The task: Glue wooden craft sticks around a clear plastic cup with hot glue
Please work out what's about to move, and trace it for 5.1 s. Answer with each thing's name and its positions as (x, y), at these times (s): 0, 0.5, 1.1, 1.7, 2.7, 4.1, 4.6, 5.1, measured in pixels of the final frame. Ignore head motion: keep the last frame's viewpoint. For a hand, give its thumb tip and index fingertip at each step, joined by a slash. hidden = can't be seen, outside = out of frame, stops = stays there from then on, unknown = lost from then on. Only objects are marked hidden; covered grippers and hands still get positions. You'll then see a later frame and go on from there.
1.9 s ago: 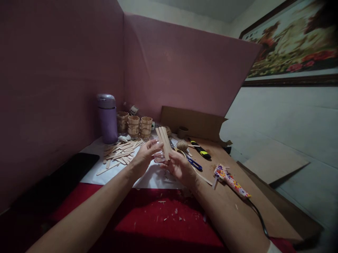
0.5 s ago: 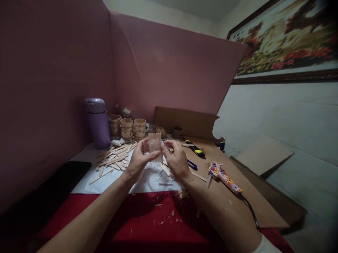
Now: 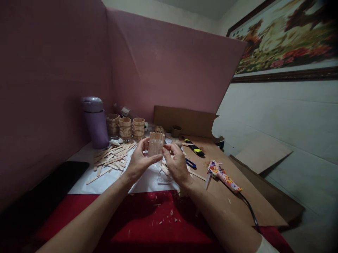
clear plastic cup partly covered with craft sticks: (156, 145) (156, 144) (155, 143) (155, 143) (160, 147) (158, 149) (159, 150) (162, 154)
left hand: (163, 155)/(153, 139) (163, 155)/(152, 137) (163, 155)/(151, 135) (163, 156)/(152, 136) (169, 164)/(153, 135) (169, 164)/(164, 148) (166, 165)/(169, 148) (170, 172)/(167, 149)
right hand: (163, 148)/(161, 148) (165, 149)/(162, 143) (168, 153)/(160, 140) (167, 154)/(159, 142) (154, 164)/(158, 148) (178, 139)/(169, 141) (179, 139)/(166, 144) (198, 148)/(177, 140)

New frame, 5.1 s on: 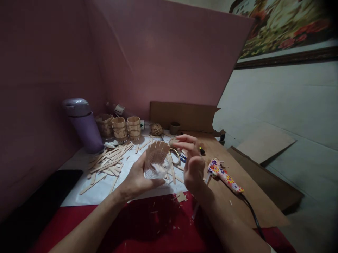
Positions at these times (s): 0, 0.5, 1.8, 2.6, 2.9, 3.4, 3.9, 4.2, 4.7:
clear plastic cup partly covered with craft sticks: (157, 160) (160, 163) (161, 171) (158, 169) (157, 166) (145, 150) (157, 159) (157, 160) (151, 153)
left hand: (166, 181)/(163, 154) (166, 179)/(162, 152) (161, 180)/(159, 153) (162, 179)/(160, 155) (164, 179)/(157, 149) (159, 163)/(153, 151) (167, 175)/(162, 148) (168, 177)/(162, 147) (162, 164)/(152, 145)
right hand: (195, 157)/(171, 146) (169, 182)/(154, 157) (190, 192)/(171, 164) (193, 183)/(178, 158) (187, 179)/(176, 158) (177, 172)/(169, 153) (171, 170)/(156, 154) (169, 169)/(156, 153) (159, 159)/(156, 153)

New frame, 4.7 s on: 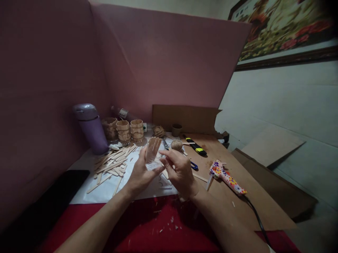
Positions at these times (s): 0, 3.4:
left hand: (164, 164)/(155, 146) (170, 149)/(172, 156)
right hand: (161, 159)/(158, 154) (165, 155)/(166, 156)

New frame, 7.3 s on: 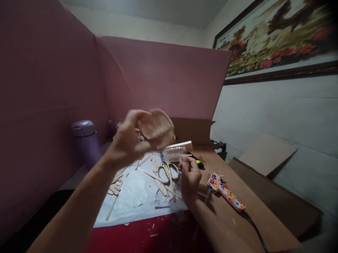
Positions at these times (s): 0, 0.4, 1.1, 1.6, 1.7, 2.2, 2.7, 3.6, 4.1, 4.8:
clear plastic cup partly covered with craft sticks: (177, 153) (173, 153) (168, 155) (168, 155) (167, 156) (170, 156) (173, 154) stops
wide craft-stick holder with twine: (157, 129) (115, 117) (110, 126) (107, 136) (107, 136) (107, 139) (107, 143) stops
craft-stick holder with twine: (121, 146) (121, 146) (121, 146) (121, 146) (121, 146) (120, 143) (144, 160) (149, 176) (150, 177) (145, 174)
left hand: (161, 140)/(150, 116) (121, 112)/(113, 121) (118, 120)/(100, 115) (124, 122)/(122, 117) (124, 124)/(120, 122) (121, 143)/(121, 140) (143, 161)/(141, 167) (148, 187)/(149, 192) (149, 190)/(148, 193) (146, 183)/(146, 183)
right hand: (185, 158)/(180, 161) (181, 160)/(177, 162) (178, 163)/(174, 167) (177, 163)/(173, 166) (176, 163)/(173, 166) (178, 161)/(174, 164) (181, 159)/(177, 162) stops

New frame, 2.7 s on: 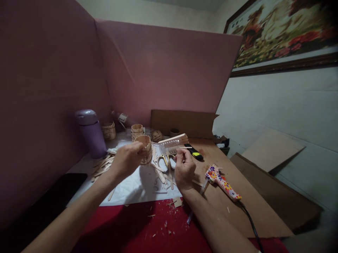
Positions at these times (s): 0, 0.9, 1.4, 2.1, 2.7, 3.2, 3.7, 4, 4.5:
clear plastic cup partly covered with craft sticks: (173, 145) (172, 145) (174, 144) (173, 144) (170, 145) (170, 145) (165, 148) (159, 152) (154, 157)
craft-stick holder with twine: (144, 149) (148, 164) (149, 165) (144, 161) (118, 133) (123, 136) (121, 136) stops
left hand: (143, 150)/(141, 156) (146, 174)/(147, 178) (147, 176)/(146, 178) (145, 170)/(144, 170) (123, 136)/(123, 137) (123, 134)/(125, 130) (133, 128)/(131, 124) (161, 170)/(161, 140) (162, 173)/(158, 147)
right hand: (179, 149)/(176, 153) (178, 151)/(175, 154) (179, 150)/(177, 152) (179, 150)/(176, 153) (178, 151)/(175, 154) (177, 150)/(174, 154) (171, 153)/(169, 157) (164, 158)/(162, 162) (158, 168)/(155, 167)

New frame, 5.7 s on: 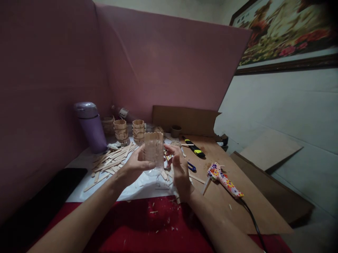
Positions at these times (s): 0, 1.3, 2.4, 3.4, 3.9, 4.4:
clear plastic cup partly covered with craft sticks: (154, 150) (162, 160) (163, 164) (154, 150) (157, 152) (158, 161)
left hand: (157, 166)/(161, 147) (162, 173)/(165, 149) (162, 176)/(168, 151) (155, 157)/(153, 140) (157, 152)/(152, 140) (163, 160)/(164, 155)

